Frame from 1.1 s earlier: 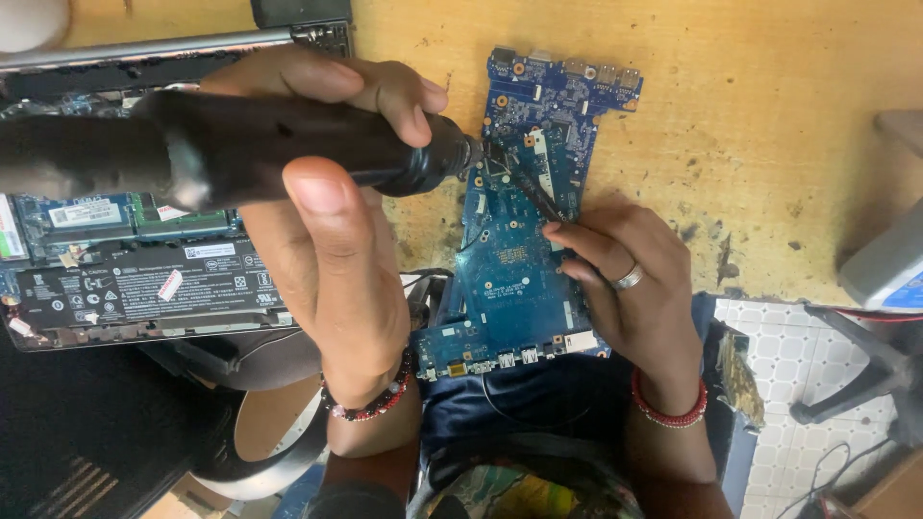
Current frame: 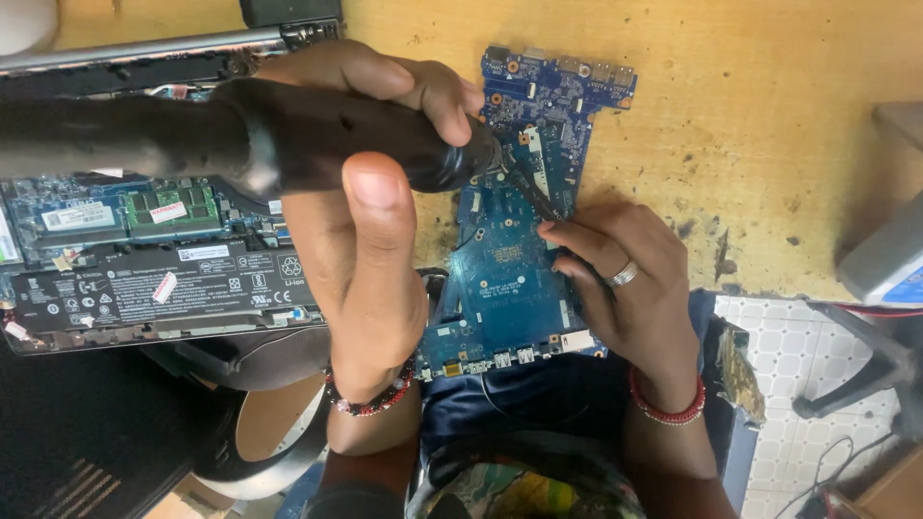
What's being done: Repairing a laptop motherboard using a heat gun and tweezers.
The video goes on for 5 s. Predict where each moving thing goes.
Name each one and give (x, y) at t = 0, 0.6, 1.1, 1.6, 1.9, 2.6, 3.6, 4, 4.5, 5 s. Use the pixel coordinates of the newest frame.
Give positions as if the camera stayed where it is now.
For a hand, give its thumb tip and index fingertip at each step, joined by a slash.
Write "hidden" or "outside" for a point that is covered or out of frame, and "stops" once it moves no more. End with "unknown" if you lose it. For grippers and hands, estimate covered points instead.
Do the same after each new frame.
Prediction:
black heat gun: (343, 138) (337, 141) (334, 142) (334, 143) (331, 143) (327, 141) (331, 142) (330, 143) (324, 145) (323, 144)
left hand: (380, 157)/(381, 72) (374, 161)/(381, 71) (373, 162)/(375, 71) (369, 162)/(376, 72) stops
right hand: (543, 258)/(542, 230) (547, 257)/(544, 234) (550, 252)/(545, 229) (560, 247)/(550, 229) (561, 245)/(551, 228) (569, 237)/(556, 221) (575, 242)/(555, 223) (580, 240)/(555, 223) (578, 235)/(557, 221) (569, 245)/(569, 230)

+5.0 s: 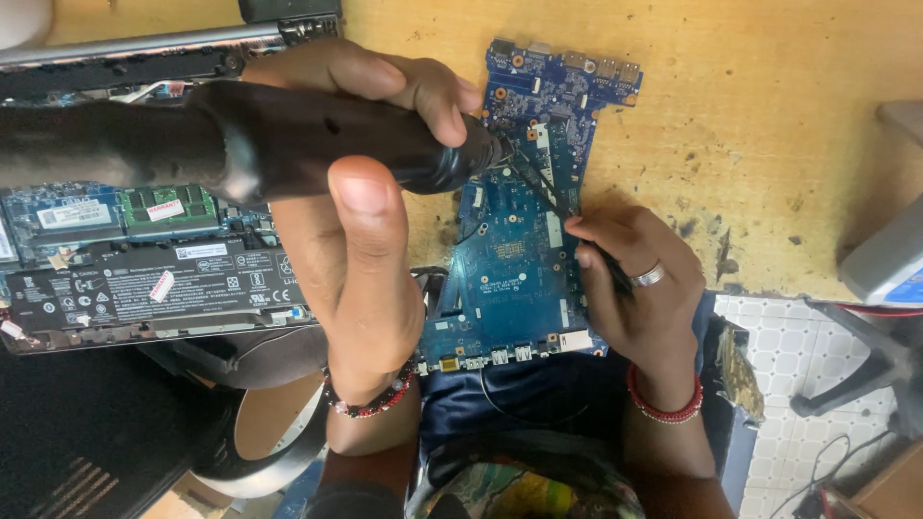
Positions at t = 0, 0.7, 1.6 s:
black heat gun: (330, 140) (329, 141) (305, 148)
black tweezers: (564, 213) (559, 203) (554, 181)
left hand: (373, 162)/(376, 71) (365, 164)/(377, 69) (333, 170)/(357, 72)
right hand: (572, 245)/(572, 230) (570, 239)/(562, 219) (582, 212)/(566, 192)

